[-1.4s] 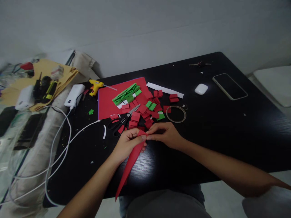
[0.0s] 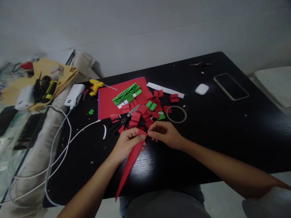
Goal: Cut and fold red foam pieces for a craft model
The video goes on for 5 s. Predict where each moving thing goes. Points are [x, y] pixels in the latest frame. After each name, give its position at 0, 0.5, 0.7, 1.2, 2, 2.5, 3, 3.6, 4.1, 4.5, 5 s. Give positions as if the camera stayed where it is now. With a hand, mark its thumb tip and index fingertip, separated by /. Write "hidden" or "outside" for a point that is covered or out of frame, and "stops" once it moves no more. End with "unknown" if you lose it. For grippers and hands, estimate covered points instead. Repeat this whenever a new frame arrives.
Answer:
long red foam strip: [130, 162] [133, 169] [135, 169] [136, 168] [138, 168] [139, 149] [144, 118] [141, 126] [149, 145] [157, 151] [157, 158]
left hand: [147, 135]/[144, 139] [146, 132]/[144, 139] [145, 132]/[143, 138] [145, 131]/[142, 138] [149, 135]/[144, 142] [148, 137]/[143, 140] [128, 121]/[124, 119] [124, 119]/[120, 113] [135, 126]/[135, 118] [143, 131]/[141, 124] [148, 134]/[144, 140]
right hand: [147, 135]/[148, 134] [148, 138]/[151, 140] [148, 138]/[151, 141] [149, 137]/[151, 139] [148, 135]/[151, 139] [155, 122]/[157, 127] [163, 112]/[163, 117] [154, 136]/[145, 138] [152, 143]/[139, 144] [146, 135]/[144, 143] [147, 135]/[147, 137]

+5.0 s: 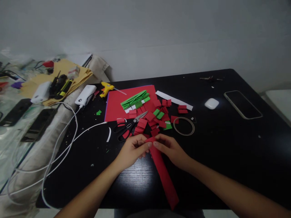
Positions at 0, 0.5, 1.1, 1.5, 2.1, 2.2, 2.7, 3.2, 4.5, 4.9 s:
long red foam strip: [162, 171] [165, 174] [166, 174] [170, 175] stops
left hand: [154, 143]/[149, 148] [155, 147]/[150, 150] [154, 147]/[152, 148] [152, 148]/[155, 142] stops

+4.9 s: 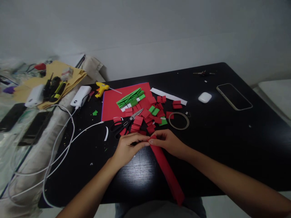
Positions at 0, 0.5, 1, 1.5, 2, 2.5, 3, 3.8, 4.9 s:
long red foam strip: [166, 168] [165, 168] [165, 167] [166, 167] [166, 168] [161, 169] [161, 166] [165, 162] [163, 160]
left hand: [149, 143]/[150, 139] [149, 143]/[151, 138] [147, 142]/[149, 135] [148, 141]/[148, 138] [147, 140]/[146, 145] [144, 139]/[143, 143] [143, 138]/[142, 142] [144, 136]/[142, 141] [147, 136]/[146, 141]
right hand: [148, 141]/[150, 143] [148, 141]/[150, 143] [149, 139]/[150, 141] [149, 141]/[150, 143] [148, 144]/[151, 146] [148, 140]/[151, 143] [148, 140]/[150, 145] [148, 138]/[147, 146] [146, 142]/[146, 150]

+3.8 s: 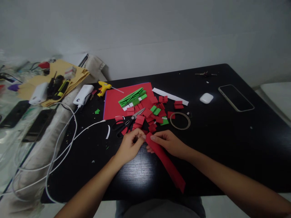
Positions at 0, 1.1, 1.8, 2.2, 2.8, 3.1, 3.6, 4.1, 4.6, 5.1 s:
long red foam strip: [166, 161] [164, 159] [162, 156] [161, 154] [160, 154] [157, 151] [156, 151] [152, 146] stops
left hand: [145, 135]/[144, 141] [148, 135]/[148, 140] [148, 134]/[146, 139] [149, 134]/[145, 139] [150, 136]/[146, 141] [147, 133]/[144, 139] [147, 133]/[143, 139] [141, 129]/[138, 137] [144, 131]/[141, 137] [148, 135]/[144, 141]

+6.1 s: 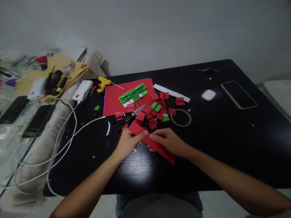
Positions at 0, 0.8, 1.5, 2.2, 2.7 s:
long red foam strip: [152, 143] [147, 139] [144, 137] stops

